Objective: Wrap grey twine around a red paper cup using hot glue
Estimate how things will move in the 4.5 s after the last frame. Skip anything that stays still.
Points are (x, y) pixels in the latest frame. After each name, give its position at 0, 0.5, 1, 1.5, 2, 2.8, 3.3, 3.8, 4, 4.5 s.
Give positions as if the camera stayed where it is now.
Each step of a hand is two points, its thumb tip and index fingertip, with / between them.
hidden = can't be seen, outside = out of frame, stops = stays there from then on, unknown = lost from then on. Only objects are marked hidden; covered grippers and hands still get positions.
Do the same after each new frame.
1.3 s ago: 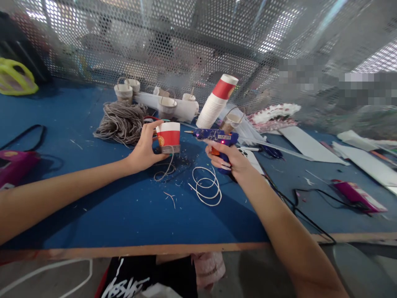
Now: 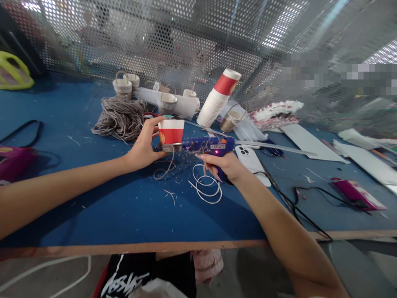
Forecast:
red and white paper cup: (172, 135) (172, 134) (171, 133) (169, 131) (168, 130) (168, 130) (167, 134) (170, 138) (171, 140) (175, 145)
blue hot glue gun: (213, 147) (215, 147) (217, 145) (218, 144) (220, 144) (215, 145) (194, 143) stops
grey twine strand: (169, 165) (169, 164) (168, 163) (165, 162) (164, 161) (163, 161) (171, 165) (182, 152) (183, 153) (186, 155)
left hand: (167, 153)/(165, 120) (169, 152)/(164, 120) (168, 152)/(162, 119) (166, 150)/(160, 118) (166, 150)/(158, 118) (169, 152)/(158, 117) (166, 148)/(164, 116) (171, 152)/(167, 121) (171, 154)/(169, 123) (170, 157)/(175, 129)
right hand: (196, 155)/(206, 164) (197, 155)/(210, 166) (198, 153)/(211, 165) (200, 153)/(210, 160) (199, 151)/(215, 163) (198, 150)/(208, 155) (201, 151)/(207, 139) (192, 154)/(202, 155) (188, 154)/(202, 151) (179, 158)/(205, 147)

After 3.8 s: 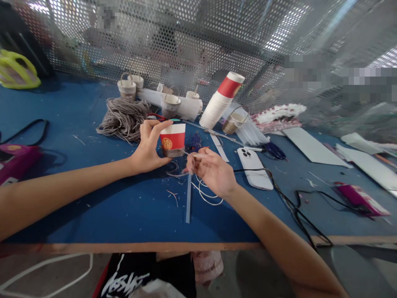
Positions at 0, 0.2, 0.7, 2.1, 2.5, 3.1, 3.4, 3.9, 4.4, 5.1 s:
red and white paper cup: (173, 139) (174, 142) (178, 146) (178, 144) stops
left hand: (174, 153)/(171, 123) (173, 155)/(173, 125) (173, 158)/(178, 130) (176, 161)/(175, 126) (175, 164)/(173, 125) (176, 165)/(174, 126) (176, 166)/(174, 128) (176, 165)/(173, 128) (175, 165)/(170, 127) (173, 168)/(172, 123)
right hand: (196, 156)/(205, 157) (191, 156)/(205, 153) (182, 159)/(208, 149) (187, 157)/(206, 147) (190, 155)/(208, 146) (190, 154)/(207, 147) (193, 153)/(210, 147) (192, 154)/(209, 147) (193, 153)/(211, 147) (187, 170)/(202, 132)

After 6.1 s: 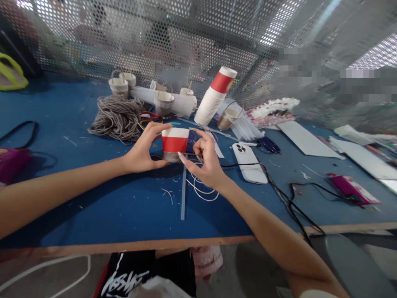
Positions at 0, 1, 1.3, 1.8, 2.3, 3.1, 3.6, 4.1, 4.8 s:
red and white paper cup: (175, 144) (175, 145) (174, 143) (172, 139) (165, 130) (159, 125) (163, 132) (164, 133) (167, 134)
blue hot glue gun: (192, 142) (192, 142) (192, 142) (192, 142) (197, 147) (220, 129) (214, 139) (208, 146) (208, 147)
grey twine strand: (186, 156) (186, 156) (185, 154) (181, 156) (170, 163) (159, 160) (162, 160) stops
coiled white cord: (203, 185) (203, 185) (203, 185) (203, 185) (203, 185) (212, 167) (213, 192) stops
left hand: (169, 161)/(172, 126) (170, 160)/(174, 128) (168, 160)/(168, 128) (167, 157)/(166, 125) (165, 151)/(156, 118) (161, 150)/(147, 107) (165, 151)/(161, 115) (164, 152)/(163, 118) (166, 154)/(164, 116)
right hand: (182, 157)/(194, 129) (181, 159)/(196, 135) (186, 156)/(197, 136) (187, 168)/(187, 154) (200, 159)/(198, 139) (207, 133)/(211, 138) (199, 142)/(202, 150) (191, 153)/(198, 160) (194, 153)/(200, 160)

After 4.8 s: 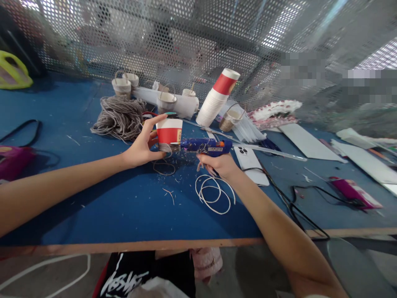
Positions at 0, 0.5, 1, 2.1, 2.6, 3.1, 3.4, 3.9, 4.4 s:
blue hot glue gun: (210, 148) (212, 148) (214, 147) (218, 145) (219, 145) (217, 144) (204, 146) (197, 148) (197, 148)
grey twine strand: (164, 163) (164, 163) (164, 162) (163, 162) (162, 161) (162, 161) (163, 162) (168, 158) (182, 150)
left hand: (168, 155)/(166, 117) (167, 156)/(163, 119) (165, 156)/(160, 122) (164, 154)/(155, 119) (162, 153)/(151, 116) (161, 154)/(151, 116) (165, 153)/(155, 115) (169, 150)/(160, 110) (169, 152)/(167, 115)
right hand: (195, 154)/(201, 161) (199, 155)/(203, 159) (201, 156)/(207, 160) (204, 156)/(214, 165) (206, 155)/(214, 163) (204, 154)/(212, 161) (200, 152)/(207, 146) (203, 149)/(214, 143) (199, 151)/(206, 157)

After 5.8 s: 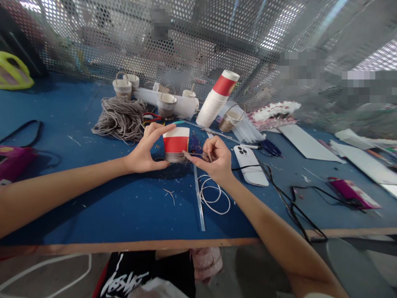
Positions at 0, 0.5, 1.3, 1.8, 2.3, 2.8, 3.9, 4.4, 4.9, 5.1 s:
grey twine strand: (187, 156) (187, 154) (188, 155) (188, 155) (189, 154) (189, 154) (177, 157) (178, 157) (176, 161) (177, 161)
left hand: (171, 162)/(176, 125) (170, 162)/(172, 124) (169, 164)/(171, 123) (168, 165)/(169, 123) (166, 165)/(167, 121) (167, 166)/(168, 120) (166, 159)/(167, 121) (165, 158)/(167, 122) (168, 167)/(173, 123) (169, 167)/(175, 124)
right hand: (187, 156)/(210, 154) (189, 157)/(211, 154) (191, 156)/(212, 156) (193, 156)/(212, 155) (194, 156)/(213, 155) (192, 157)/(213, 156) (195, 175)/(195, 172) (190, 175)/(192, 169) (183, 169)/(198, 139) (183, 168)/(195, 139)

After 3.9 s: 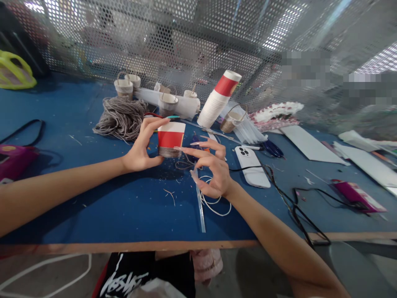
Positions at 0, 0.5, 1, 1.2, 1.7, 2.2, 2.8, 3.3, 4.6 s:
red and white paper cup: (171, 139) (172, 140) (179, 148) (179, 149) (179, 150) (180, 151) (181, 150) stops
left hand: (167, 159)/(168, 121) (166, 159)/(168, 122) (169, 167)/(174, 123) (170, 168)/(176, 124) (170, 169)/(178, 126) (170, 170)/(181, 134) (169, 171)/(180, 134) stops
right hand: (196, 176)/(195, 172) (191, 176)/(192, 170) (184, 170)/(199, 139) (183, 168)/(196, 139) (182, 167)/(179, 158) (181, 167)/(190, 169) (183, 168)/(195, 171) (184, 169)/(194, 172) (186, 168)/(197, 177)

